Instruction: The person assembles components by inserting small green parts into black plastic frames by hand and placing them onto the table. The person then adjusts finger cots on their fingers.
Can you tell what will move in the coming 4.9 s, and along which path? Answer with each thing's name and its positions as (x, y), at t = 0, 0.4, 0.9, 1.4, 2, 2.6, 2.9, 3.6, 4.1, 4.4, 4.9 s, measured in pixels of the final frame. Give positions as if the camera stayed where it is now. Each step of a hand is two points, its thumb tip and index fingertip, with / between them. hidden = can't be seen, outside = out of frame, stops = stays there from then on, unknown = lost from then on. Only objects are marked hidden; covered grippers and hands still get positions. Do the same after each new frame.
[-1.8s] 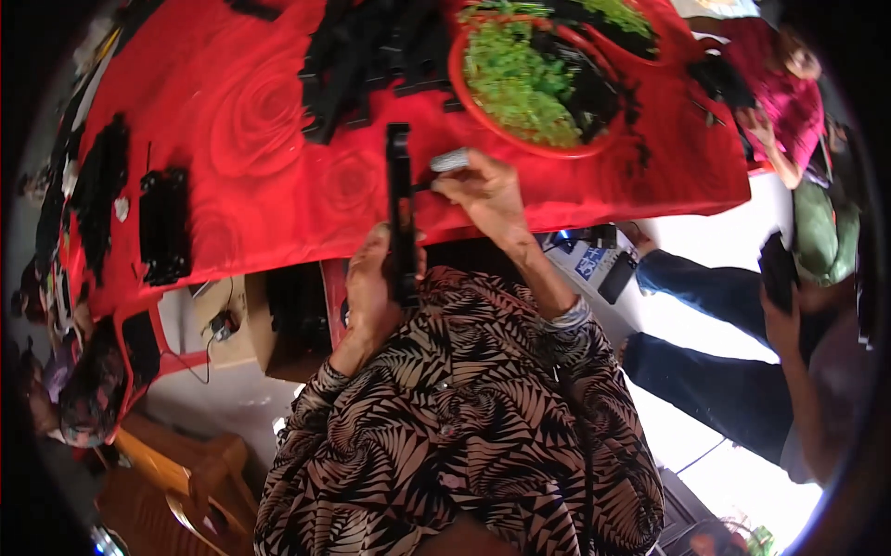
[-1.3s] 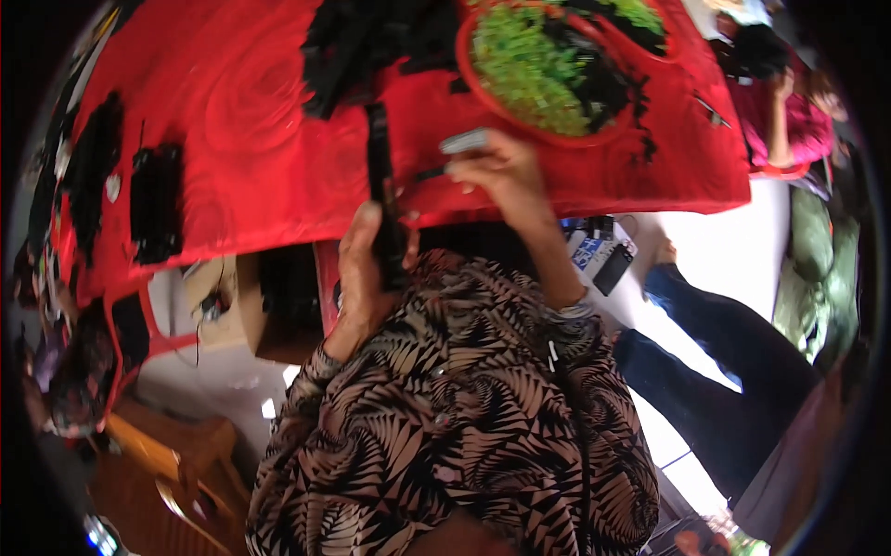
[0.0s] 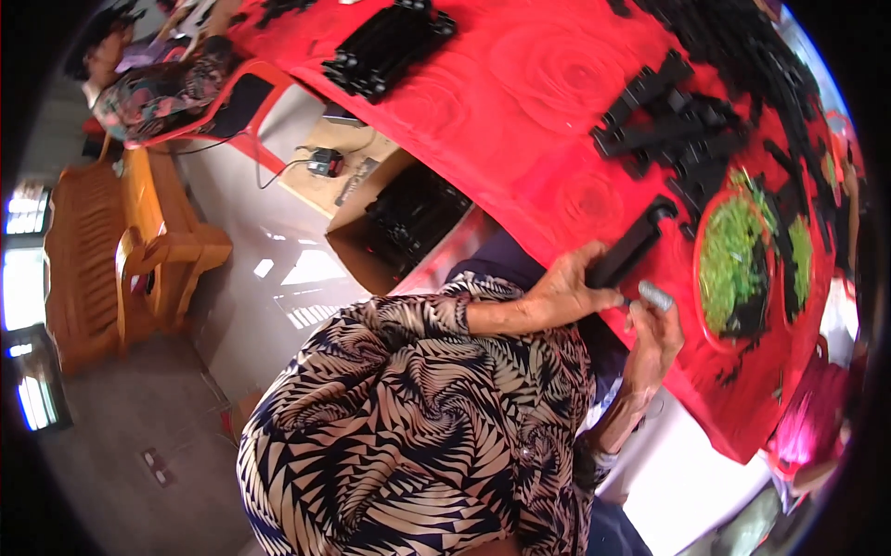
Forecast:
long black plastic frame: (628, 246) (596, 283) (582, 292) (577, 295) (581, 295) (589, 289) (596, 280) (601, 286) (601, 280) (599, 288) (595, 289)
small black plastic strip: (625, 302) (636, 304) (596, 295) (590, 295) (588, 296) (592, 295) (590, 293) hidden hidden hidden hidden
left hand: (618, 300)/(617, 269) (582, 266)/(589, 295) (577, 274)/(583, 291) (576, 276)/(581, 289) (577, 281)/(584, 288) (579, 296)/(584, 292) (577, 294)/(579, 290) (578, 296)/(575, 287) (572, 292)/(572, 289) (570, 293)/(568, 295) (575, 298)/(573, 300)
right hand: (636, 309)/(647, 288) (655, 309)/(666, 287) (618, 290)/(630, 279) (610, 287)/(633, 287) (610, 290)/(626, 272) (612, 288)/(627, 274) (613, 287)/(623, 274) (613, 293)/(620, 283) (652, 278)/(667, 266) (638, 283)/(652, 271) (636, 288)/(651, 276)

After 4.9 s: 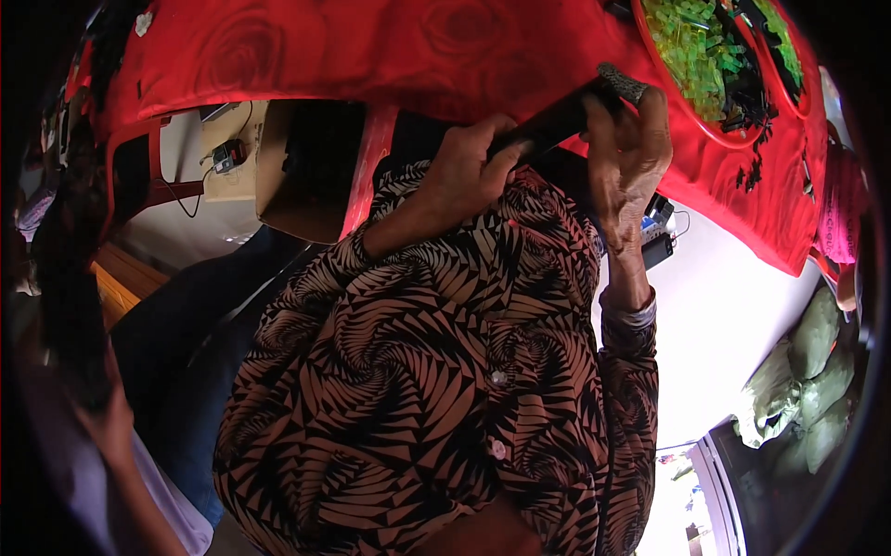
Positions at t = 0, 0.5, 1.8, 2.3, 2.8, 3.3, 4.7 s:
long black plastic frame: (546, 128) (562, 152) (538, 182) (535, 185) stops
left hand: (525, 148)/(526, 149) (543, 163)/(532, 158) (526, 191)/(531, 179) stops
right hand: (599, 110)/(613, 90) (583, 152)/(610, 121) (555, 198)/(571, 185) (567, 201)/(578, 197) (558, 202)/(576, 185) (554, 204)/(576, 196) (553, 205)/(574, 193)

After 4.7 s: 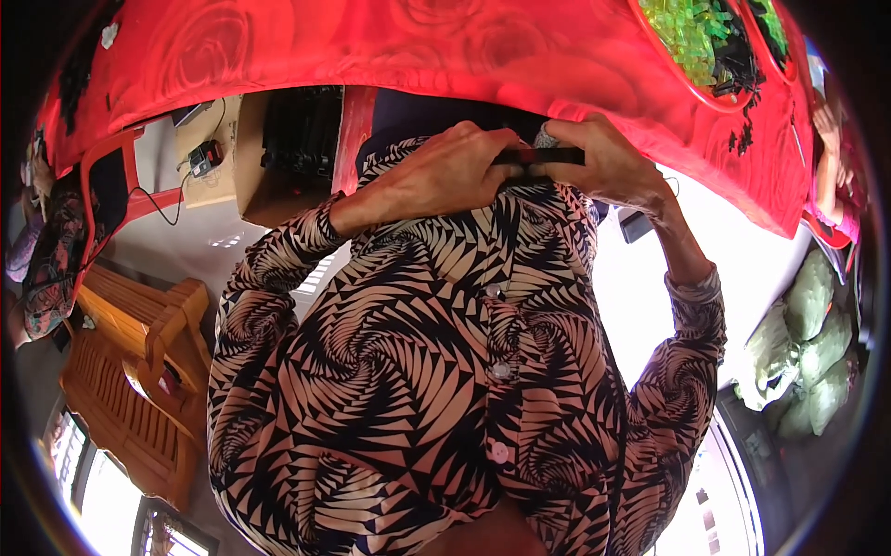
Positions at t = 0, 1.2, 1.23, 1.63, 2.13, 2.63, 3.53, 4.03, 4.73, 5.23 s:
long black plastic frame: (515, 156) (505, 130) (506, 124) (508, 50) (519, 33) (510, 34) (494, 29) (475, 36) (471, 40) (482, 19)
left hand: (509, 167)/(515, 154) (504, 148)/(516, 133) (505, 145)/(517, 129) (502, 83)/(527, 64) (535, 55)/(557, 43) (527, 64)/(555, 46) (474, 29)/(478, 32) (482, 38)/(483, 32) (481, 45)/(481, 37) (501, 35)/outside
right hand: (540, 173)/(561, 158) (547, 143)/(561, 122) (548, 138)/(561, 112) (640, 58)/(631, 37) (545, 109)/(560, 82) (559, 102)/(559, 86) (568, 69)/(573, 73) (541, 72)/(559, 77) (528, 67)/(545, 68) (531, 80)/(533, 63)

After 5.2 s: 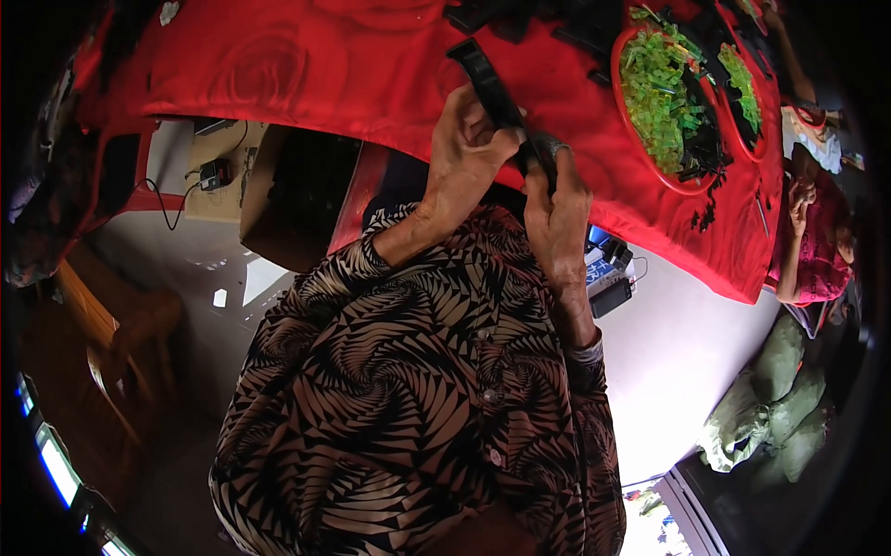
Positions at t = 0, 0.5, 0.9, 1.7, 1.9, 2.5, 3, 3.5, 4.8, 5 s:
long black plastic frame: (504, 111) (542, 125) (518, 126) (539, 149) (534, 145) (544, 140) (427, 45) (251, 16) (235, 30) (237, 30)
left hand: (519, 128)/(500, 92) (543, 129)/(537, 102) (501, 99)/(532, 120) (527, 148)/(540, 138) (523, 144)/(536, 135) (568, 192)/(545, 132) (440, 80)/(398, 38) (265, 17)/(245, 20) (276, 21)/(246, 3) (247, 46)/(226, 35)
right hand: (533, 167)/(537, 152) (537, 165)/(540, 158) (555, 181)/(583, 154) (528, 190)/(551, 132) (523, 186)/(544, 130) (587, 194)/(603, 166) (570, 164)/(573, 146) (570, 166)/(574, 153) (565, 161)/(569, 151) (568, 159)/(571, 143)

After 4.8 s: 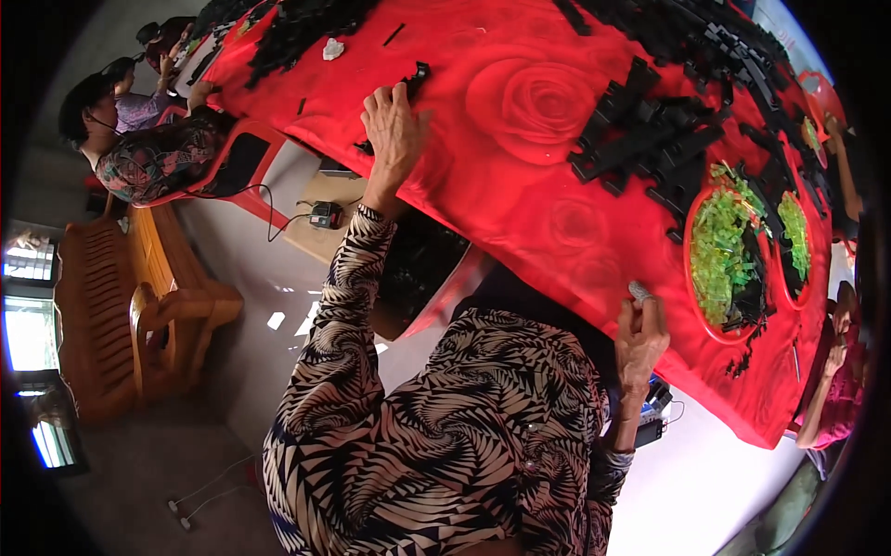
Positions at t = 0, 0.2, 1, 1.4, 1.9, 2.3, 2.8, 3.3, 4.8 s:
long black plastic frame: (626, 149) (626, 149) (626, 149) (626, 149) (628, 152) (610, 216) (628, 277) stops
left hand: (428, 112)/(407, 85) (396, 121)/(381, 103) (484, 134)/(481, 119) (597, 179)/(590, 146) (580, 192)/(590, 151) (560, 240)/(576, 232) (564, 295)/(579, 306) (548, 315)/(558, 318) (608, 410)/(621, 407)
right hand: (629, 304)/(634, 296) (632, 303)/(637, 289) (625, 305)/(631, 295) (625, 306)/(630, 295) (620, 308)/(627, 295) (651, 335)/(654, 312) (619, 370)/(621, 351) (606, 427)/(608, 414) (580, 440)/(586, 444)

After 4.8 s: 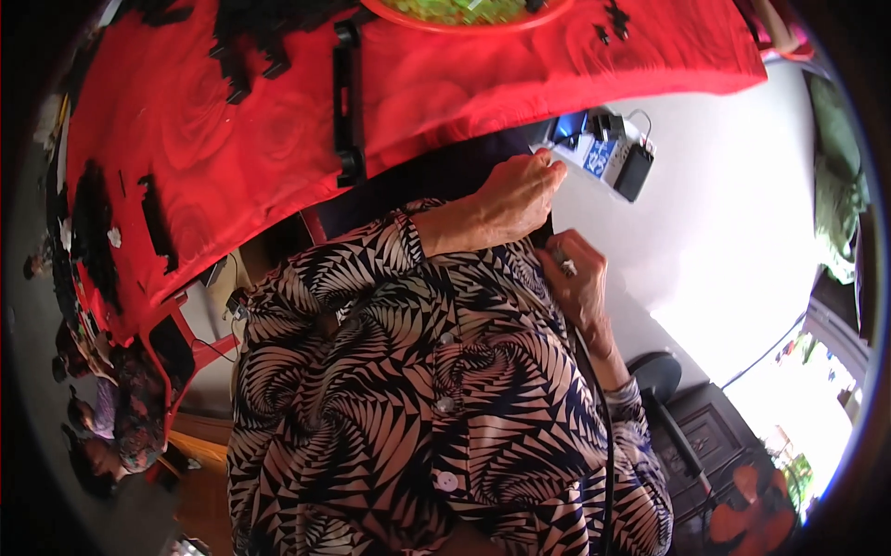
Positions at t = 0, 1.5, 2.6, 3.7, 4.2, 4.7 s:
left hand: (539, 200)/(549, 184) (476, 159)/(485, 147) (406, 134)/(397, 115) (381, 194)/(384, 181) (380, 138)/(379, 133) (398, 170)/(404, 164)
right hand: (541, 255)/(552, 251) (573, 257)/(550, 244) (419, 117)/(428, 64) (511, 238)/(507, 221) (503, 223)/(495, 217) (437, 208)/(436, 201)

